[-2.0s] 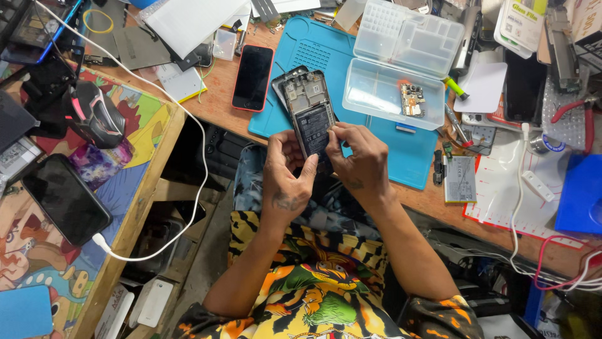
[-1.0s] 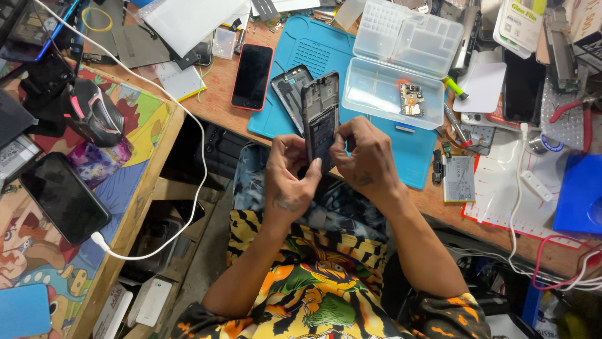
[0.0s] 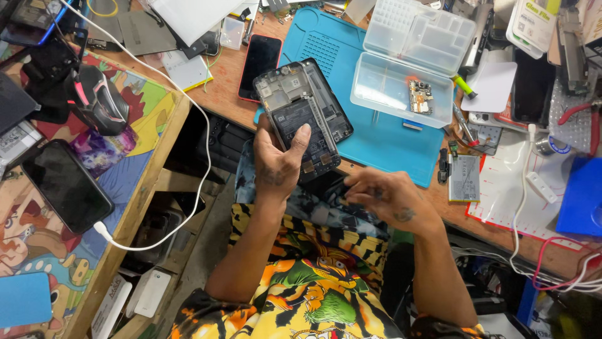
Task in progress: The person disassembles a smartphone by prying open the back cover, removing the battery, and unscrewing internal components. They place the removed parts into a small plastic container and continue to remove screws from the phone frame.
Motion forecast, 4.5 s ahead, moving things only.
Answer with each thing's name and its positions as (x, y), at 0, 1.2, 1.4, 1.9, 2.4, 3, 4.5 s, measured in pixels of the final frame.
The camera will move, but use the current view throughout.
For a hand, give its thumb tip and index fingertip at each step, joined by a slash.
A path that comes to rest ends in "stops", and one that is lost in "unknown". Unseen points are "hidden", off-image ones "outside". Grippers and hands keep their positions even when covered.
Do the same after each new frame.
smartphone inner frame: (297, 122) (315, 138) (320, 138) (315, 141) (315, 138) (315, 149) (296, 133)
black phone battery: (301, 131) (320, 148) (323, 149) (316, 151) (318, 149) (320, 162) (300, 144)
left hand: (305, 128)/(292, 110) (331, 151)/(311, 142) (332, 155)/(314, 146) (322, 149)/(313, 136) (316, 141)/(316, 128) (290, 138)/(331, 126) (254, 117)/(311, 102)
right hand: (353, 198)/(357, 190) (337, 136)/(338, 127) (338, 137)/(343, 135) (346, 136)/(347, 141) (348, 133)/(346, 132) (333, 141)/(338, 143) (324, 159)/(336, 157)

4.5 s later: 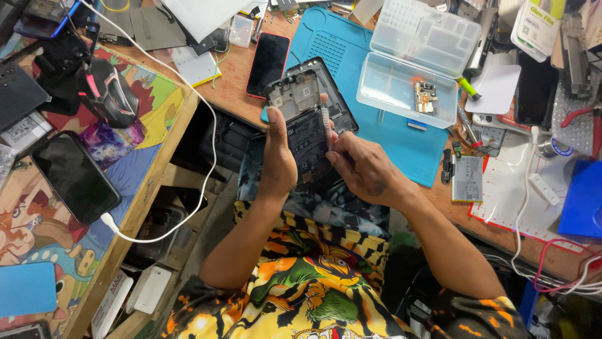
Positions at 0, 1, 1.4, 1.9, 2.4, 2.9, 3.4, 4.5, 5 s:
smartphone inner frame: (304, 129) (296, 136) (300, 135) (315, 143) (310, 138) (315, 138) (326, 153) (305, 141) (291, 134)
black phone battery: (308, 139) (302, 146) (305, 144) (320, 154) (316, 147) (322, 147) (329, 165) (310, 150) (301, 142)
metal tweezers: (381, 117) (383, 113) (404, 139) (427, 136) (431, 141) (393, 171) (387, 161) (406, 139) (342, 169)
left hand: (265, 111)/(319, 98) (266, 115)/(312, 104) (263, 117)/(313, 105) (277, 123)/(335, 112) (267, 119)/(326, 108) (271, 122)/(328, 105) (281, 130)/(341, 118) (258, 121)/(320, 108) (261, 121)/(297, 103)
right hand: (330, 155)/(343, 153) (369, 123)/(376, 112) (416, 158)/(419, 150) (430, 131)/(447, 114) (409, 136)/(411, 133) (370, 171)/(383, 162) (363, 156)/(368, 151) (393, 162)/(394, 145) (348, 182)/(346, 171)

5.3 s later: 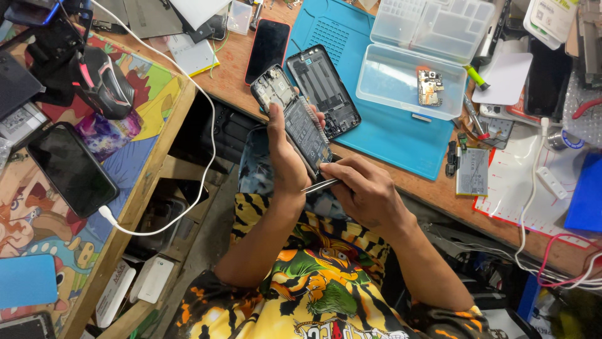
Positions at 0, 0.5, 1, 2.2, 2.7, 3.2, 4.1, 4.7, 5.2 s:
smartphone inner frame: (293, 122) (300, 128) (294, 124) (288, 124) (300, 128) (282, 124) (310, 134) (368, 152) (364, 149)
black phone battery: (305, 133) (309, 136) (305, 135) (298, 134) (311, 137) (294, 134) (319, 145) (368, 166) (366, 162)
metal tweezers: (322, 185) (325, 179) (328, 173) (385, 144) (331, 168) (386, 146) (424, 146) (426, 153) (427, 163)
left hand: (267, 109)/(298, 94) (269, 107)/(310, 91) (261, 110)/(300, 92) (252, 105)/(297, 88) (273, 120)/(305, 92) (247, 114)/(288, 88) (288, 113)/(325, 98) (365, 129)/(390, 127) (360, 124)/(383, 142)
right hand: (330, 180)/(325, 164) (343, 165)/(342, 162) (339, 174)/(335, 157) (359, 151)/(358, 149) (338, 167)/(338, 154) (381, 144)/(384, 139) (410, 156)/(412, 140) (408, 168)/(413, 138) (398, 165)/(408, 137)

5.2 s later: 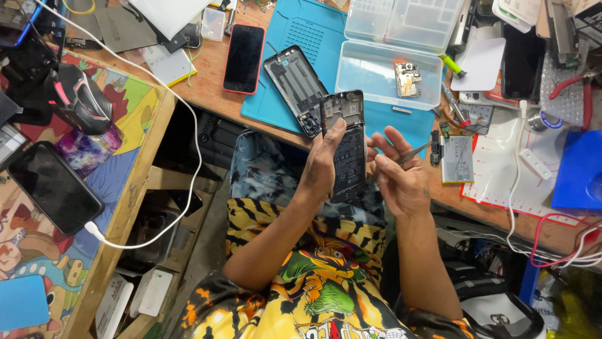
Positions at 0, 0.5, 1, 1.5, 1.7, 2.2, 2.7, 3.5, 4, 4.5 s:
smartphone inner frame: (344, 146) (345, 146) (340, 148) (319, 148) (316, 145) (301, 136) (303, 137) (308, 149) (295, 142) (293, 134)
black phone battery: (348, 158) (349, 158) (345, 159) (325, 159) (322, 156) (307, 145) (309, 147) (315, 162) (305, 153) (304, 147)
metal tweezers: (410, 154) (410, 156) (394, 158) (382, 144) (379, 145) (401, 137) (393, 160) (354, 175) (406, 154) (408, 183)
left hand: (337, 121)/(364, 137) (340, 120)/(364, 134) (333, 123)/(364, 143) (309, 125)/(341, 131) (300, 122)/(336, 127) (256, 116)/(315, 106) (258, 118)/(320, 105) (305, 151)/(329, 121) (277, 136)/(312, 109) (237, 122)/(314, 102)
right hand: (382, 158)/(389, 130) (394, 162)/(389, 134) (378, 154)/(384, 140) (368, 140)/(369, 137) (364, 140)/(368, 134) (390, 144)/(390, 130) (380, 169)/(390, 153) (347, 157)/(346, 163) (405, 176)/(401, 143) (386, 181)/(388, 172)

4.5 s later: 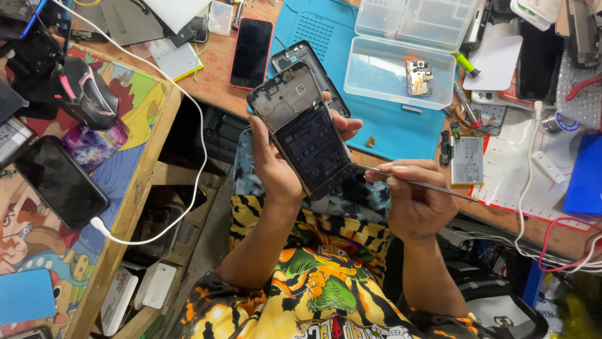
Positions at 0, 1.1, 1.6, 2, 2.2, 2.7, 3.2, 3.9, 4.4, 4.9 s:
metal tweezers: (416, 183) (392, 175) (390, 172) (395, 169) (444, 157) (409, 132) stops
black and orange pry tool: hidden hidden hidden hidden hidden hidden hidden (466, 110) (498, 121) (467, 128)
left hand: (245, 117)/(323, 98) (249, 126)/(314, 98) (258, 123)/(318, 99) (270, 130)/(332, 115) (270, 129)/(320, 107) (245, 117)/(302, 96) (251, 114)/(306, 95) (250, 113)/(309, 97) (255, 114)/(312, 99) (252, 112)/(304, 94)
right hand: (395, 180)/(397, 171) (370, 169)/(375, 160) (368, 169)/(371, 160) (381, 167)/(382, 160) (421, 153)/(424, 137) (410, 141)/(417, 135) (452, 113)/(458, 102) (460, 119)/(478, 107) (524, 125)/(538, 114) (470, 127)/(477, 115)

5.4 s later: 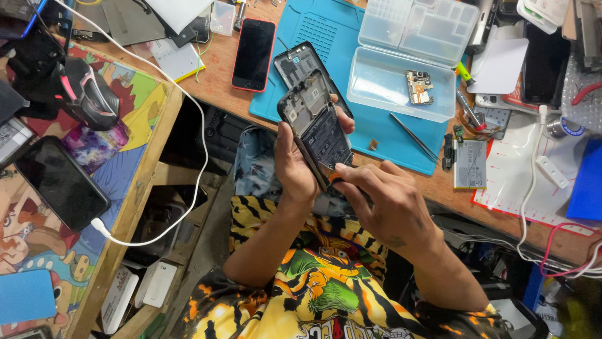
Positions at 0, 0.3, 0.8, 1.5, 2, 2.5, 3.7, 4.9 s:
smartphone inner frame: (316, 132) (318, 130) (294, 120) (285, 121) (288, 125) (298, 136) (291, 149) (293, 154)
black phone battery: (326, 141) (326, 140) (307, 130) (302, 133) (309, 126) (322, 129) (415, 97) (379, 85)
black and orange pry tool: (337, 177) (336, 177) (336, 182) (332, 182) (347, 173) (365, 166) (463, 130) (409, 94)
left hand: (274, 124)/(328, 97) (283, 120)/(333, 96) (262, 127)/(296, 88) (253, 139)/(279, 86) (324, 137)/(283, 86) (325, 133)/(303, 111) (266, 128)/(313, 107) (246, 129)/(311, 108)
right hand: (338, 189)/(339, 167) (336, 188)/(334, 166) (338, 192)/(324, 165) (332, 195)/(321, 166) (341, 180)/(336, 152) (357, 172)/(360, 142) (430, 111)/(438, 112) (412, 95)/(398, 86)

